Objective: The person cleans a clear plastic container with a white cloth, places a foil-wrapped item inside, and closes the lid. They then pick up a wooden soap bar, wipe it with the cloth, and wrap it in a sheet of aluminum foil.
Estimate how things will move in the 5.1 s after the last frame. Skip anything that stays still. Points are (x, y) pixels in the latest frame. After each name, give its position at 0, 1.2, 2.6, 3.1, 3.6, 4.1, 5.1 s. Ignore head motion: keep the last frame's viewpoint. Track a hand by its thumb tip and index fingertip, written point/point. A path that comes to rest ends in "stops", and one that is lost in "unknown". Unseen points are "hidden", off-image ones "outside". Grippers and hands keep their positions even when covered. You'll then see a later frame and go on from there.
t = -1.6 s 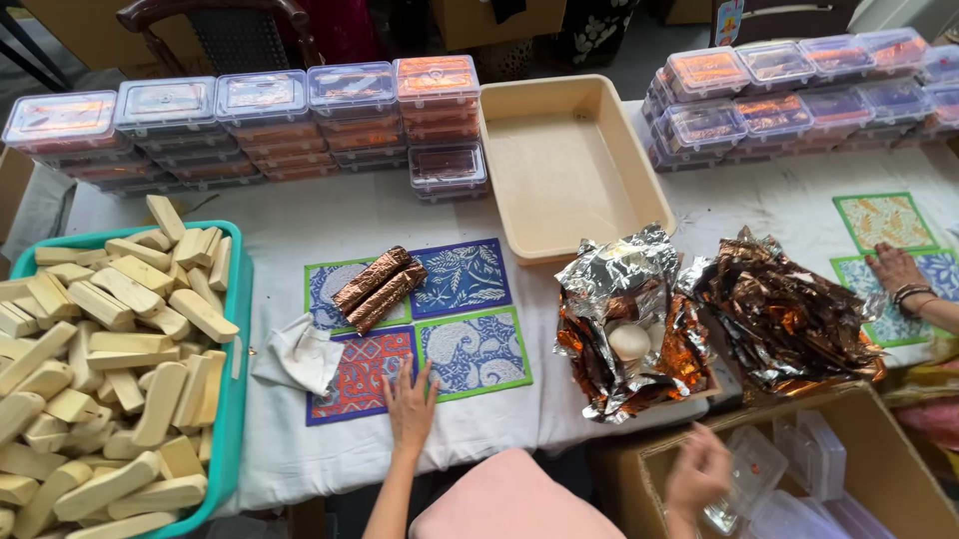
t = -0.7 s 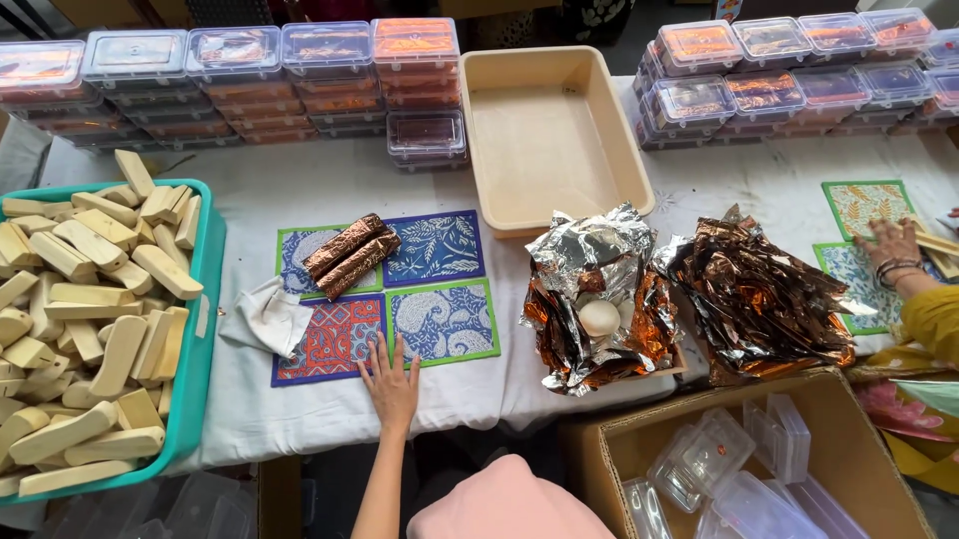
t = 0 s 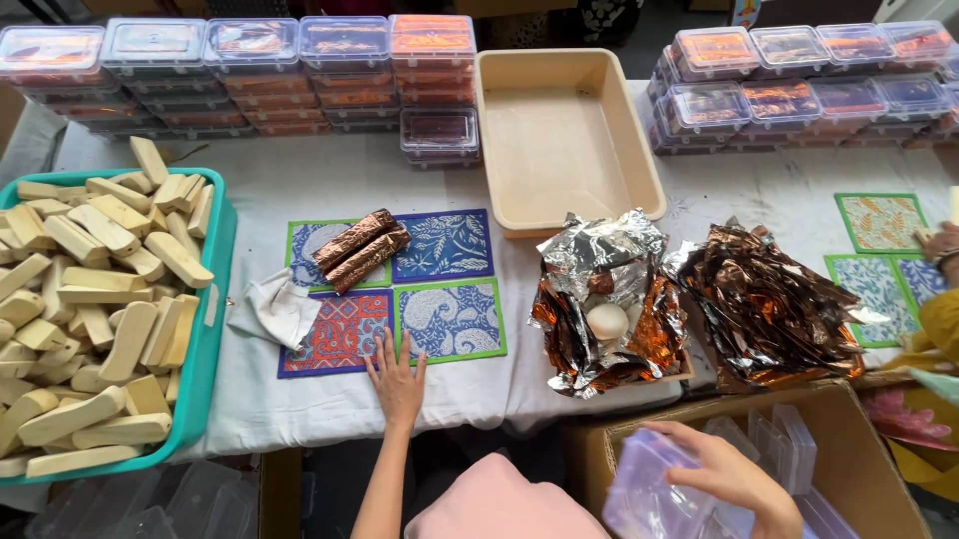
clear plastic hinged container: (667, 488) (381, 289) (404, 308) (421, 324) (397, 318) (391, 299) (371, 322)
left hand: (425, 354)/(405, 329) (318, 354)/(317, 335) (364, 328)/(356, 313) (364, 329)/(366, 330) (387, 322)/(383, 312) (373, 316)/(373, 310) (331, 281)/(314, 279)
right hand: (669, 473)/(651, 422) (362, 364)/(372, 328) (443, 320)/(450, 302) (460, 311)/(461, 293) (409, 315)/(428, 281) (397, 331)/(439, 278) (408, 345)/(439, 282)

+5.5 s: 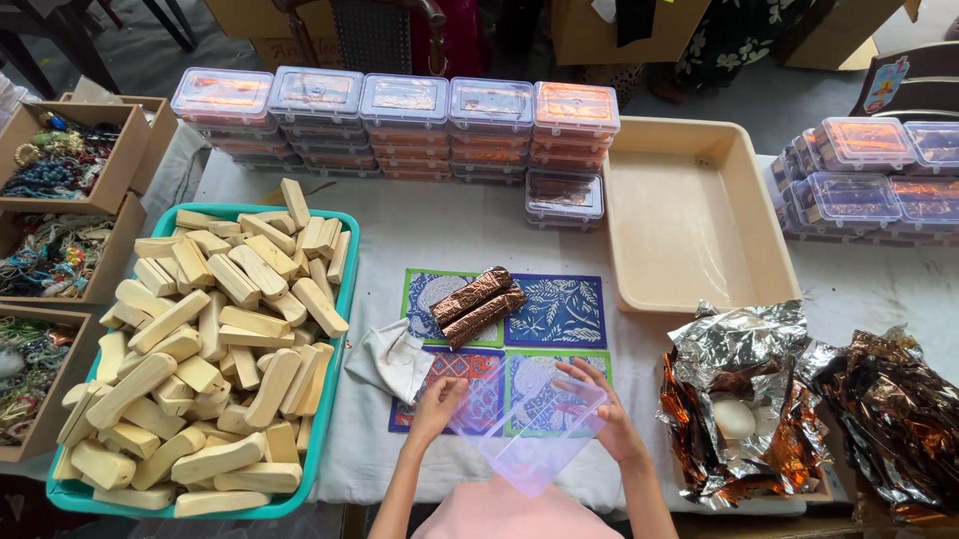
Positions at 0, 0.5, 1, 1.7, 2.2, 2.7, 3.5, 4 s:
clear plastic hinged container: (527, 427) (541, 343) (534, 350) (531, 347) (532, 342) (527, 343) stops
white cloth: (390, 359) (390, 359) (389, 361) (418, 334) (549, 359) (528, 358) (500, 353) (538, 361)
left hand: (468, 385)/(463, 392) (406, 389)/(412, 386) (409, 394)/(400, 381) (418, 358)/(410, 344) (545, 408)/(543, 374) (500, 387)/(493, 365) (504, 393)/(479, 357) (508, 394)/(482, 358)
right hand: (598, 413)/(574, 361) (543, 409)/(561, 375) (546, 411)/(548, 396) (538, 404)/(542, 386) (572, 386)/(572, 373) (534, 374)/(534, 356) (499, 377)/(488, 371) (545, 379)/(541, 379)

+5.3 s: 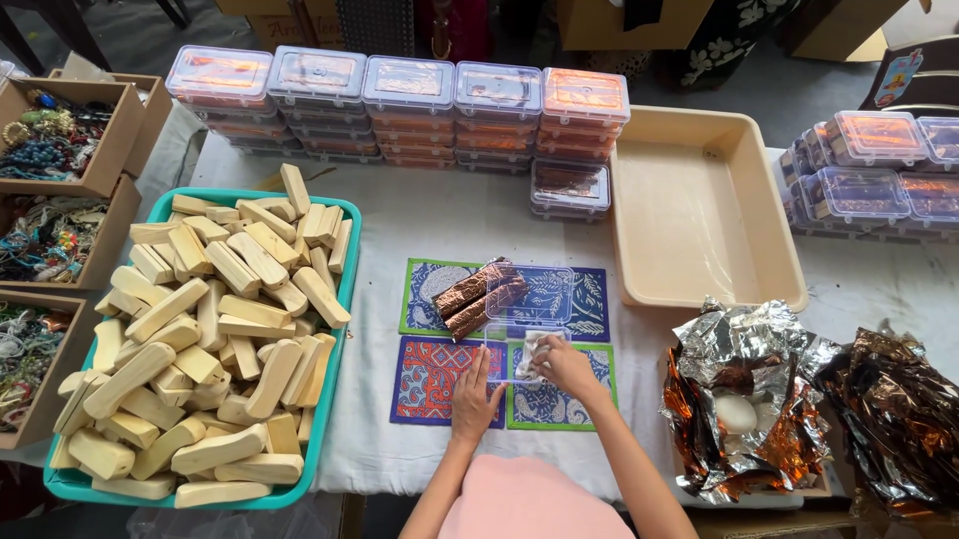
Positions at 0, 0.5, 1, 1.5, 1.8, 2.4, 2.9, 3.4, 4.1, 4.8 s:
white cloth: (532, 356) (496, 355) (514, 353) (528, 362) (498, 362) (523, 352) (514, 356) (501, 345) (528, 365) (503, 350)
right hand: (538, 367)/(535, 361) (502, 362)/(489, 353) (528, 361)/(525, 336) (541, 368)/(529, 364) (503, 366)/(495, 361) (539, 361)/(523, 337) (527, 369)/(512, 355) (506, 363)/(499, 339) (543, 359)/(540, 358) (513, 357)/(504, 341)

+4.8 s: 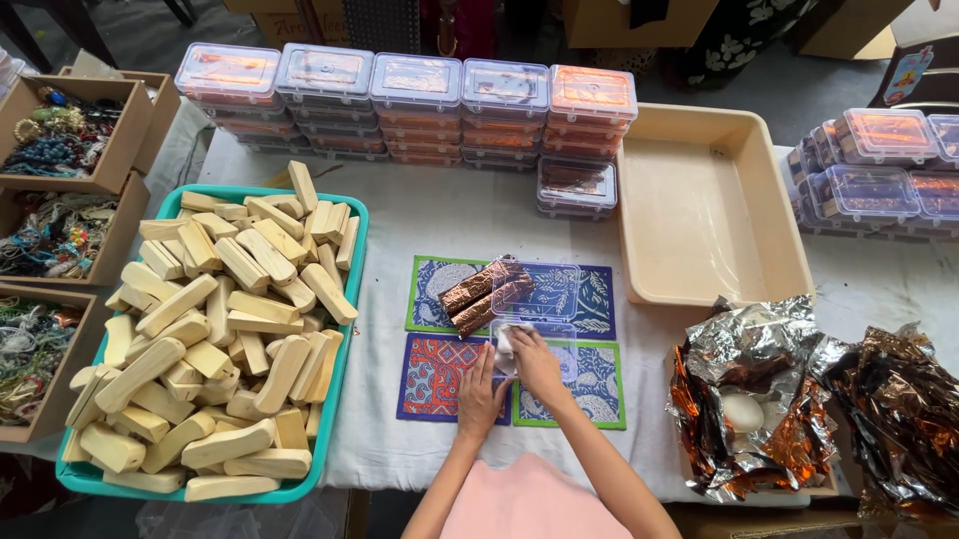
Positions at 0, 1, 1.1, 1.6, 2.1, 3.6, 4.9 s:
white cloth: (508, 346) (515, 357) (543, 337) (641, 333) stops
copper foil-wrapped bar: (479, 284) (479, 284) (479, 284) (479, 284) (478, 281) (505, 323) (543, 336)
left hand: (511, 378)/(488, 345) (509, 379)/(489, 344) (511, 380)/(489, 345) (510, 376)/(487, 341) (468, 303)/(465, 288) (499, 341)/(478, 327) (531, 357)/(509, 346)
right hand: (518, 353)/(509, 336) (527, 358)/(522, 343) (558, 338)/(561, 322) (575, 355)/(577, 335) (531, 371)/(524, 364) (530, 354)/(523, 339) (562, 359)/(564, 356)

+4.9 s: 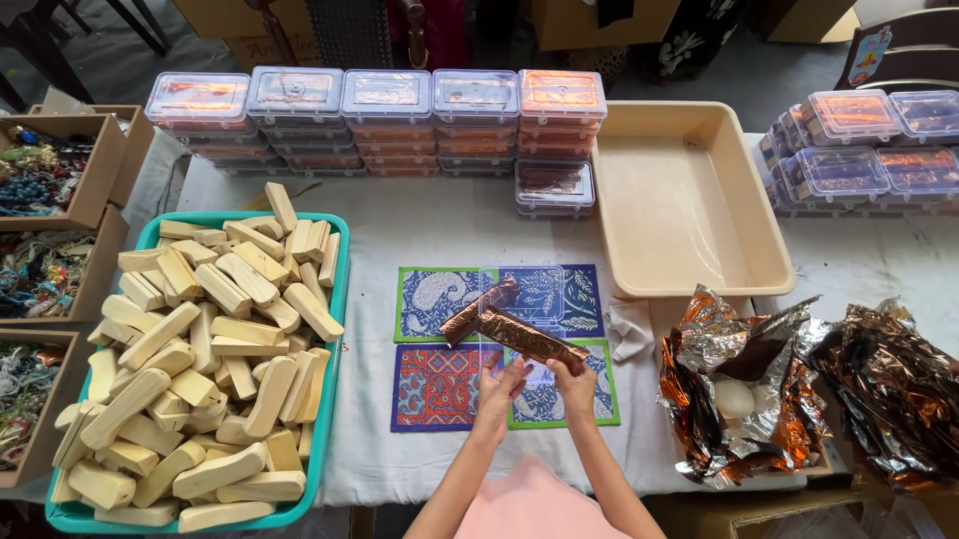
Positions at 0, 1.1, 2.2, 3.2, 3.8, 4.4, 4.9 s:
copper foil-wrapped bar: (530, 340) (522, 359) (528, 363) (522, 363) stops
left hand: (519, 361)/(499, 353) (497, 361)/(496, 359) (501, 376)/(491, 345) (496, 379)/(497, 360) (485, 365)/(486, 344) (475, 372)/(487, 342) (482, 367)/(483, 362)
right hand: (551, 361)/(554, 358) (547, 366)/(551, 371) (554, 368)/(563, 333) (555, 366)/(551, 338) (552, 374)/(555, 366) (549, 376)/(552, 368) (549, 372)/(550, 356)

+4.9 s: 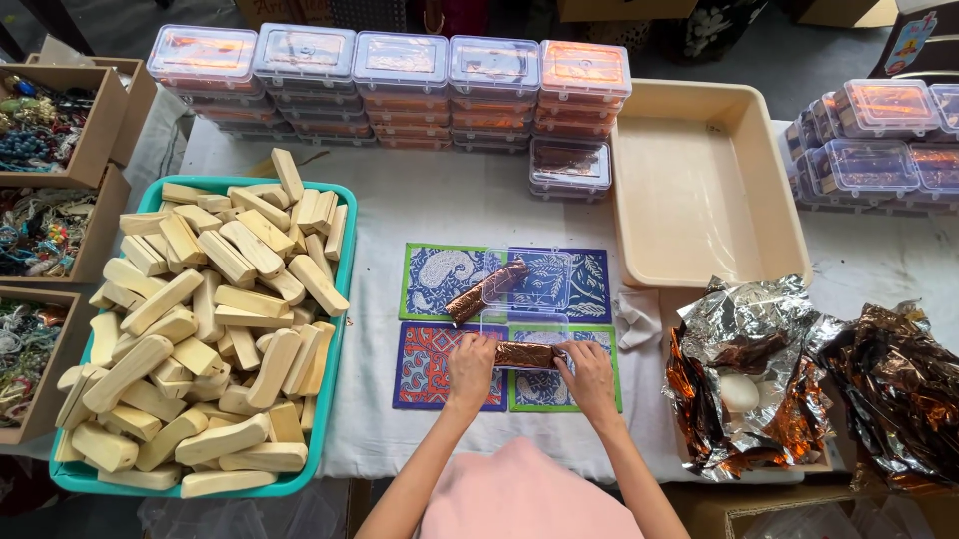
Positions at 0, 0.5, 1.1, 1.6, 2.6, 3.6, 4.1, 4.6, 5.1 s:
copper foil-wrapped bar: (487, 290) (487, 290) (492, 282) (459, 315) (564, 320) (514, 329) (523, 329) stops
left hand: (489, 351)/(491, 346) (487, 333)/(477, 306) (483, 308)/(469, 269) (453, 332)/(437, 327) (501, 356)/(492, 338) (493, 337)/(497, 324) (490, 331)/(489, 319) stops
right hand: (557, 362)/(559, 345) (558, 362)/(562, 342) (567, 369)/(569, 351) (548, 363)/(550, 345) (563, 336)/(575, 314) (527, 327)/(526, 315) (562, 333)/(550, 314) (564, 336)/(550, 301) (568, 338)/(557, 311)

